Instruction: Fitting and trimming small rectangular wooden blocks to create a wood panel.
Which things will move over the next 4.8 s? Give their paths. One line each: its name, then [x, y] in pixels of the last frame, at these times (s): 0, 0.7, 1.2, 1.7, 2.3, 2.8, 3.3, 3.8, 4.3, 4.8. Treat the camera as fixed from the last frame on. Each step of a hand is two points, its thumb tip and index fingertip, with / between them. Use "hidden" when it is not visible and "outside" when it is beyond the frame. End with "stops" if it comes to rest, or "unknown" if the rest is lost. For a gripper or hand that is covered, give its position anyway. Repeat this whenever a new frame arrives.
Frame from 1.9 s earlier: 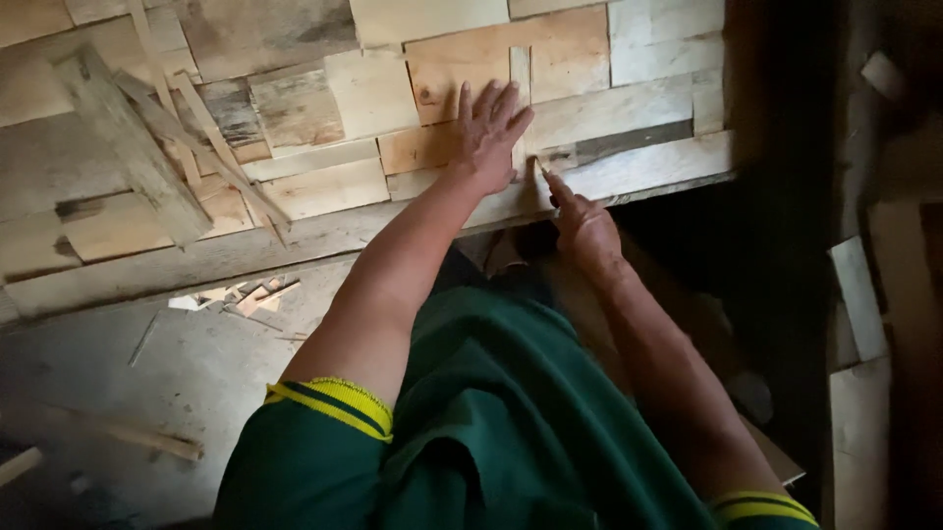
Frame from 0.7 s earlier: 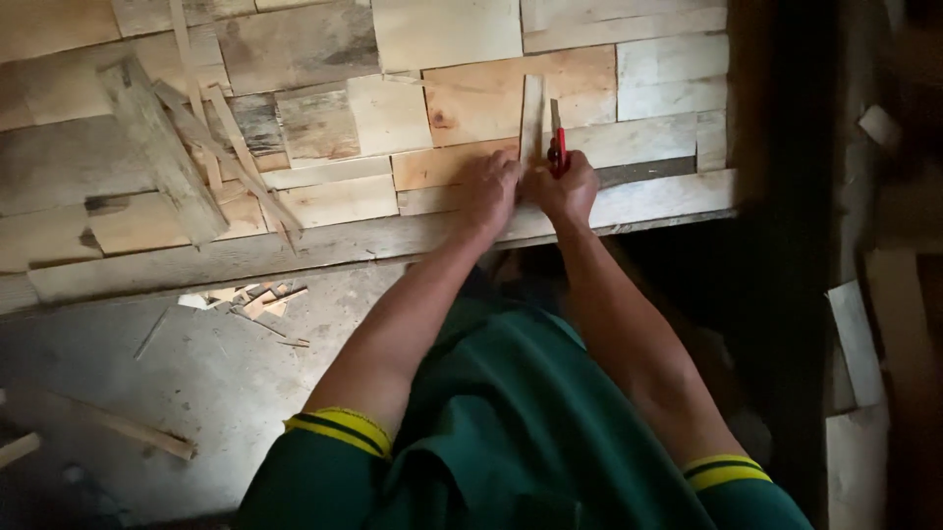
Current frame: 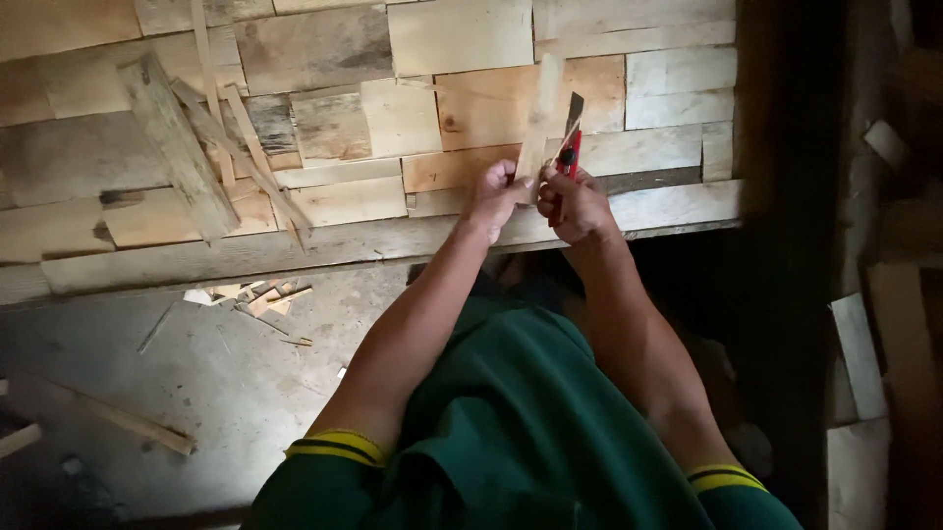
red utility knife: [567, 158] [519, 153] [434, 163] [445, 162] stops
pale flat wooden strip: [539, 121] [438, 78] [552, 102] [614, 171] [629, 179] [629, 177] [627, 178] [626, 173] stops
thin wood sliver: [569, 135] [490, 160] [404, 137] [400, 147] stops
left hand: [532, 178]/[529, 170] [449, 138]/[441, 122] [506, 140]/[511, 123] [571, 182]/[576, 172] [589, 182]/[593, 173] [587, 183]/[592, 173] [557, 171]/[561, 160] [570, 193]/[573, 186] [564, 192]/[568, 180] [560, 212]/[571, 184]
right hand: [548, 168]/[551, 169] [505, 175]/[504, 175] [482, 209]/[477, 193] [653, 205]/[684, 174] [647, 212]/[680, 176] [652, 206]/[683, 170] [653, 205]/[687, 168] [649, 204]/[686, 166] stops

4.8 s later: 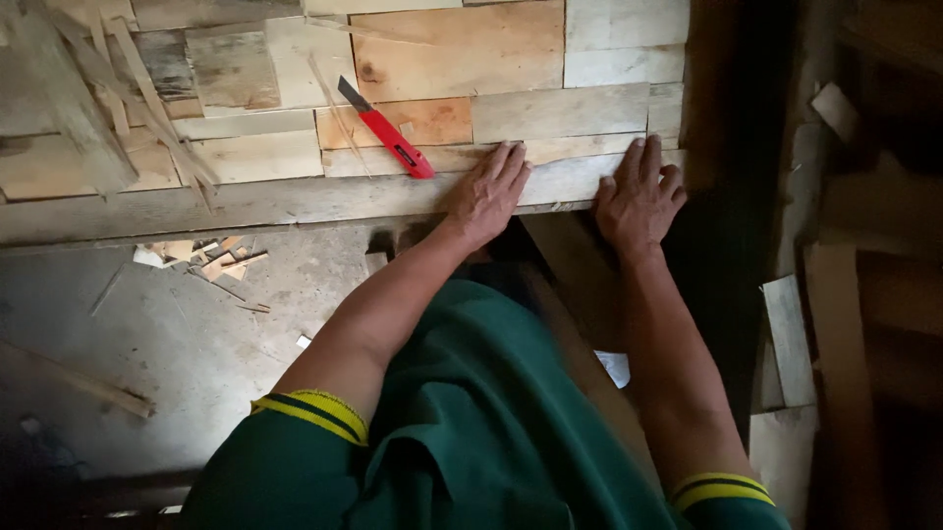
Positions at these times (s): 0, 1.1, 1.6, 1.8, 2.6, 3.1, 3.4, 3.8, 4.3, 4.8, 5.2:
red utility knife: [386, 130] [386, 130] [386, 130] [386, 130] [386, 130] [386, 130] [386, 130] [386, 130] [378, 133] [416, 143] [526, 236]
pale flat wooden strip: [582, 147] [585, 146] [584, 145] [586, 147] [584, 144] [584, 144] [579, 143] [549, 158] stops
left hand: [515, 192]/[527, 162] [516, 196]/[529, 160] [517, 201]/[527, 160] [515, 198]/[527, 160] [515, 191]/[528, 156] [518, 187]/[529, 153] [516, 183]/[526, 148] [415, 176]/[410, 143] [344, 218]/[326, 189] [375, 193]/[374, 171] [469, 189]/[480, 177]
right hand: [607, 183]/[640, 142] [607, 181]/[647, 142] [605, 180]/[649, 142] [607, 180]/[648, 144] [605, 179]/[635, 138] [603, 180]/[641, 139] [603, 181]/[649, 136] [588, 167]/[632, 138] [388, 176]/[396, 137] [416, 174]/[419, 157] [502, 251]/[511, 241]

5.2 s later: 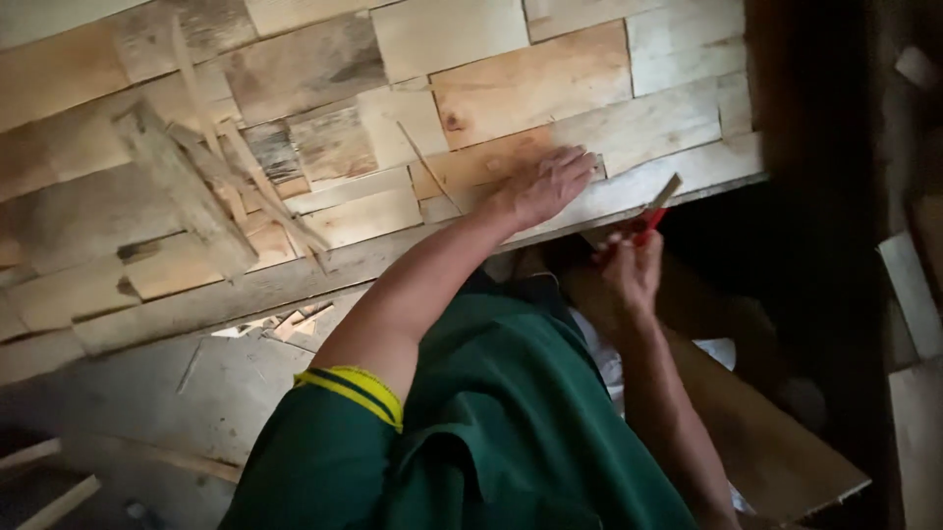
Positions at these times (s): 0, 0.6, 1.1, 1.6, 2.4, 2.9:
red utility knife: [648, 219] [715, 180] [738, 142] [708, 118] [702, 117] [699, 117]
left hand: [581, 184]/[589, 171] [589, 188]/[600, 167] [614, 180]/[621, 142] [621, 165]/[639, 139] [623, 169]/[640, 135] [618, 164]/[636, 128]
right hand: [624, 238]/[631, 228] [713, 200]/[727, 181] [733, 157]/[729, 145] [705, 132]/[687, 131] [701, 128]/[679, 125] [694, 134]/[674, 130]

